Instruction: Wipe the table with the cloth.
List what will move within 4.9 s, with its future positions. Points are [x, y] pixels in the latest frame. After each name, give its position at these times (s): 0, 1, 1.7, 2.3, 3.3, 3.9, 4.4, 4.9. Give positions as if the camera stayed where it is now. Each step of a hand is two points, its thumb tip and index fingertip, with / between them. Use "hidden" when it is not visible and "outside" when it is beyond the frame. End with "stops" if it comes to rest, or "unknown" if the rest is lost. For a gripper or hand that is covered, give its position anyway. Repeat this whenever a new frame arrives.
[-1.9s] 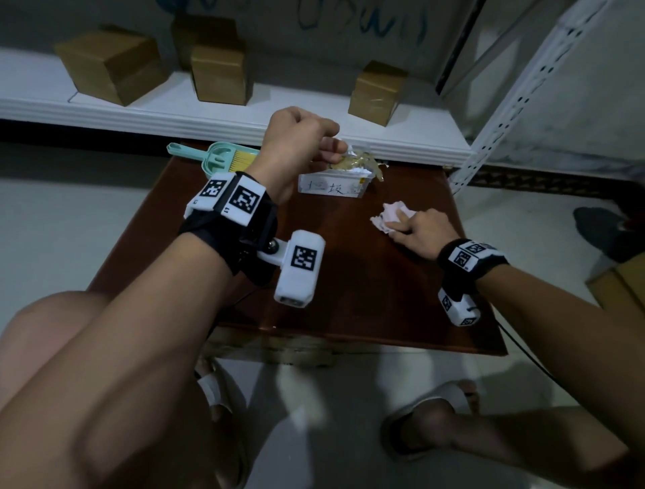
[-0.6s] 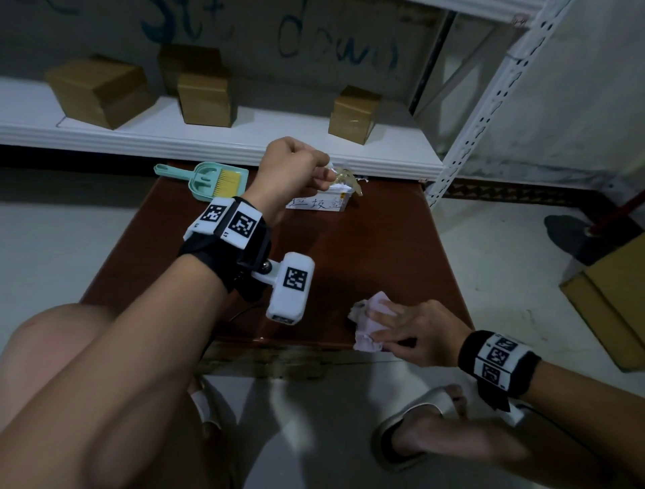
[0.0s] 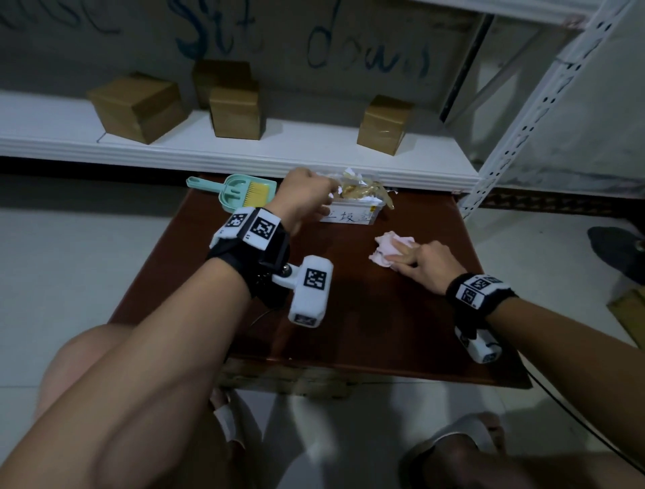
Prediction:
pale pink cloth: [390, 249] [392, 225] [393, 224] [390, 206] [378, 212] [356, 281] [356, 332] [348, 336]
clear labeled plastic box of scraps: [354, 203] [354, 203] [350, 198] [335, 195] [331, 186] [345, 204] stops
left hand: [335, 187]/[334, 190] [320, 187]/[313, 200] [321, 184]/[316, 197] [299, 189]/[291, 192] [295, 181]/[289, 186] [312, 195]/[304, 200] [313, 200]/[302, 204] [311, 201]/[302, 204]
right hand: [394, 266]/[387, 258] [392, 238]/[387, 231] [392, 236]/[391, 225] [385, 217]/[385, 214] [375, 227]/[375, 224] [373, 304]/[359, 301] [381, 352]/[361, 349] [373, 352]/[354, 351]

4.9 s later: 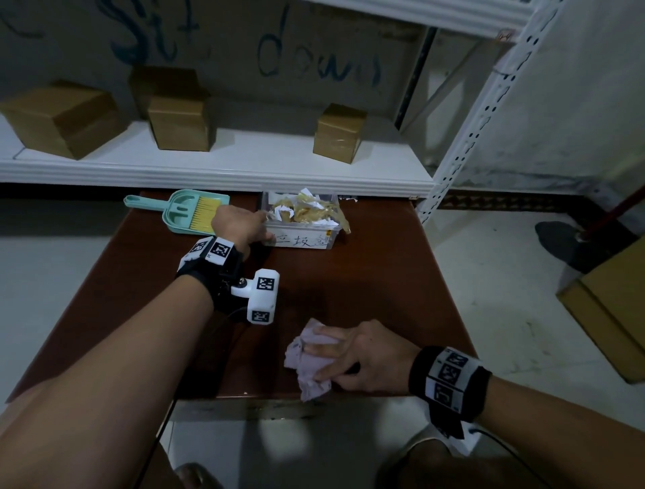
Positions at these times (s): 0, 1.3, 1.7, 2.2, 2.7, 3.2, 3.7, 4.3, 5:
pale pink cloth: [308, 358] hidden [276, 227] [258, 318] [256, 354] [263, 363] [263, 363] [263, 362] [248, 246]
clear labeled plastic box of scraps: [301, 222] [266, 191] [279, 189] [289, 195] [299, 215] [303, 220] [309, 220] [317, 214] [317, 214]
left hand: [265, 215]/[256, 219] [235, 188]/[222, 191] [243, 190]/[235, 193] [255, 195]/[247, 200] [261, 205]/[254, 207] [266, 216]/[261, 219] [276, 219]/[271, 224] [265, 206]/[264, 210] [272, 181]/[276, 200]
right hand: [335, 373]/[316, 374] [294, 219]/[287, 199] [284, 247]/[282, 228] [283, 336]/[266, 330] [285, 365]/[263, 367] [291, 373]/[272, 380] [290, 373]/[271, 379] [288, 369]/[268, 378] [261, 270]/[254, 252]

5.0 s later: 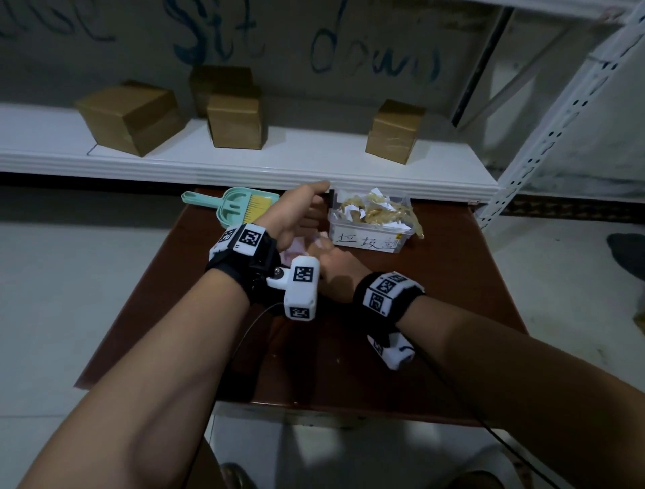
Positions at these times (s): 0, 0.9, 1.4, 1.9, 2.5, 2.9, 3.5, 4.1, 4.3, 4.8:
pale pink cloth: [298, 248] [309, 204] [306, 206] [292, 241] [284, 314] [290, 333] [285, 356] [256, 348] [258, 303] [276, 223]
mint green dustpan with yellow brush: [243, 207] [243, 207] [243, 207] [243, 207] [241, 211] [256, 217] [248, 208] [203, 167] [211, 191] [187, 172]
left hand: [330, 182]/[331, 202] [239, 159]/[246, 178] [230, 161]/[239, 178] [198, 200]/[202, 199] [219, 195]/[228, 192] [221, 191]/[234, 203] [203, 189]/[221, 201] [139, 145]/[165, 166] [150, 161]/[176, 182] [125, 144]/[152, 167]
right hand: [311, 274]/[304, 255] [307, 232]/[300, 206] [301, 233]/[297, 210] [290, 268]/[290, 243] [301, 339]/[290, 337] [309, 359]/[292, 351] [308, 379]/[287, 376] [280, 364]/[262, 364] [275, 320]/[261, 318] [280, 238]/[284, 229]

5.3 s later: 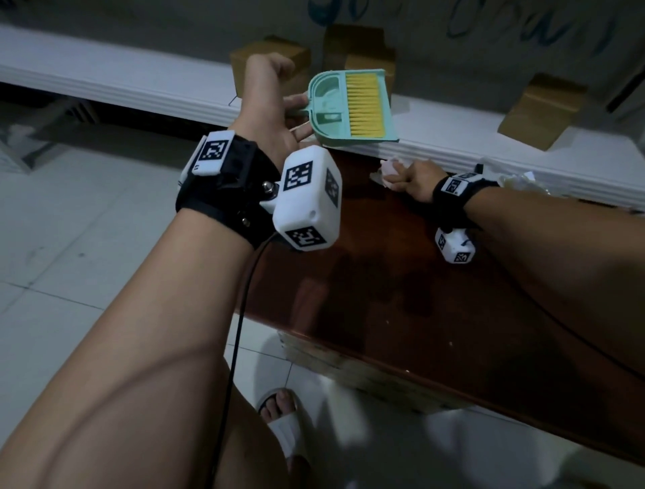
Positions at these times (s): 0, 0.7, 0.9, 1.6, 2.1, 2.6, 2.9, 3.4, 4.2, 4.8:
pale pink cloth: [389, 173] [344, 241] [330, 278] [314, 310] [338, 206] [352, 166] [345, 176] [277, 280] [253, 287] [260, 256]
mint green dustpan with yellow brush: [350, 106] [351, 112] [353, 111] [347, 112] [331, 107] [322, 96] [328, 99] [329, 100] [339, 106] [334, 102]
left hand: [300, 72]/[317, 99] [300, 78]/[316, 104] [303, 80]/[317, 103] [298, 79]/[315, 104] [278, 78]/[299, 104] [265, 67]/[291, 94] [271, 67]/[296, 95] [272, 66]/[295, 95] [280, 71]/[307, 99] [273, 66]/[299, 97]
right hand: [389, 187]/[389, 182] [360, 266]/[348, 264] [361, 304]/[350, 300] [346, 325]/[320, 327] [340, 223]/[322, 217] [366, 178]/[369, 173] [350, 194]/[343, 189] [310, 302]/[292, 286] [282, 294]/[249, 292] [294, 250]/[282, 247]

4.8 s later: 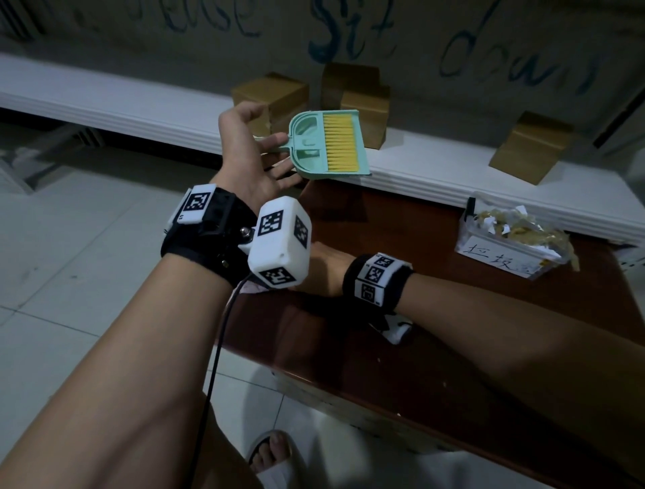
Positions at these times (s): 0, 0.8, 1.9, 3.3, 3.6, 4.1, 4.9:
pale pink cloth: [252, 286] [324, 191] [277, 323] [308, 339] [336, 341] [371, 362] [435, 382]
mint green dustpan with yellow brush: [326, 143] [234, 129] [425, 180] [459, 256] stops
left hand: [269, 108]/[293, 135] [241, 98]/[275, 124] [313, 139]/[328, 171] [281, 197]/[284, 207] [285, 225]/[288, 241] [300, 249]/[297, 257] [431, 197]/[405, 196]
right hand: [287, 281]/[275, 277] [327, 209]/[324, 185] [311, 340]/[281, 335] [331, 353]/[311, 352] [353, 361]/[338, 358] [387, 387]/[377, 379] [456, 412]/[446, 405]

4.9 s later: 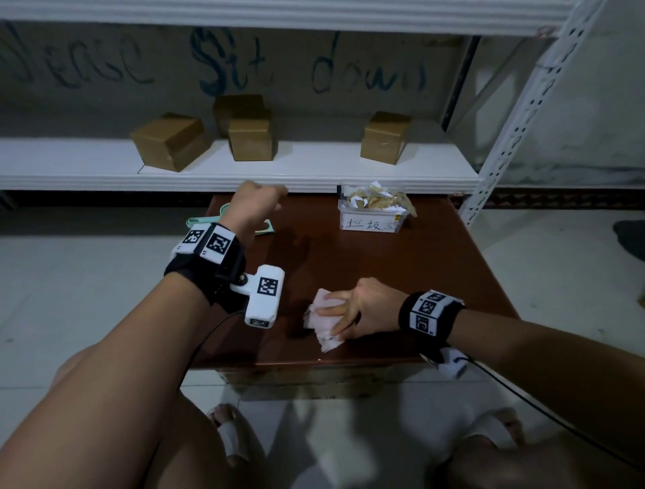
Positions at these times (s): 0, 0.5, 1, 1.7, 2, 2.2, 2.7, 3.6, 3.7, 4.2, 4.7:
pale pink cloth: [324, 319] [402, 326] [483, 330] [492, 324] [491, 325] [491, 325] [492, 325] [502, 326] [502, 328] [466, 334] [341, 336]
left hand: [283, 188]/[272, 191] [308, 191]/[298, 202] [309, 177]/[306, 183] [307, 174]/[307, 176] [306, 176]/[305, 176] [306, 175]/[305, 176] [307, 177]/[307, 181] [313, 179]/[308, 185] [314, 180]/[310, 185] [314, 178]/[311, 183] [269, 171]/[270, 175]
right hand: [340, 334]/[335, 333] [423, 339]/[420, 338] [502, 332]/[500, 331] [503, 348]/[484, 310] [513, 348]/[490, 311] [513, 347]/[489, 310] [514, 344]/[492, 310] [499, 341]/[508, 313] [496, 340]/[510, 315] [451, 337]/[476, 321] [327, 333]/[357, 323]

